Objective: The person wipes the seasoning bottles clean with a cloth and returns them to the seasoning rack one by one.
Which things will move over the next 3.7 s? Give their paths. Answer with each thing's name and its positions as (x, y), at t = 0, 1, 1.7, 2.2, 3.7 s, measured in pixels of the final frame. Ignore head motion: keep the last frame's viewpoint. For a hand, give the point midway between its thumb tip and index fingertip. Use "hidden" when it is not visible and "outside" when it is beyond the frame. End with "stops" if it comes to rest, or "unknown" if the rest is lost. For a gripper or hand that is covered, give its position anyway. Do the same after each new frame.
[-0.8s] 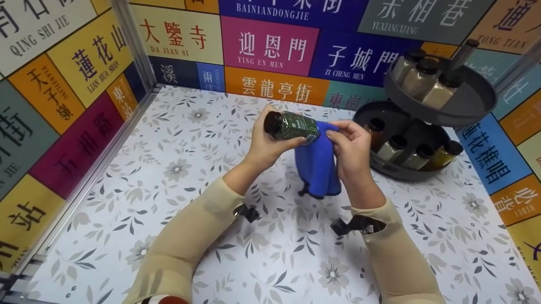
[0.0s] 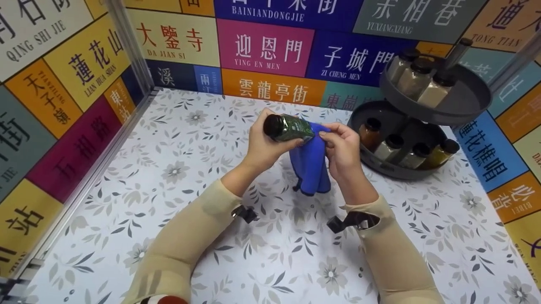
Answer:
green herb bottle with black cap: (289, 128) (315, 115) (369, 94) (400, 81) hidden
blue cloth: (310, 162) (322, 175) stops
left hand: (297, 127) (328, 113) (382, 92) (411, 79) unknown
right hand: (326, 126) (462, 103) (451, 107) (430, 98) unknown

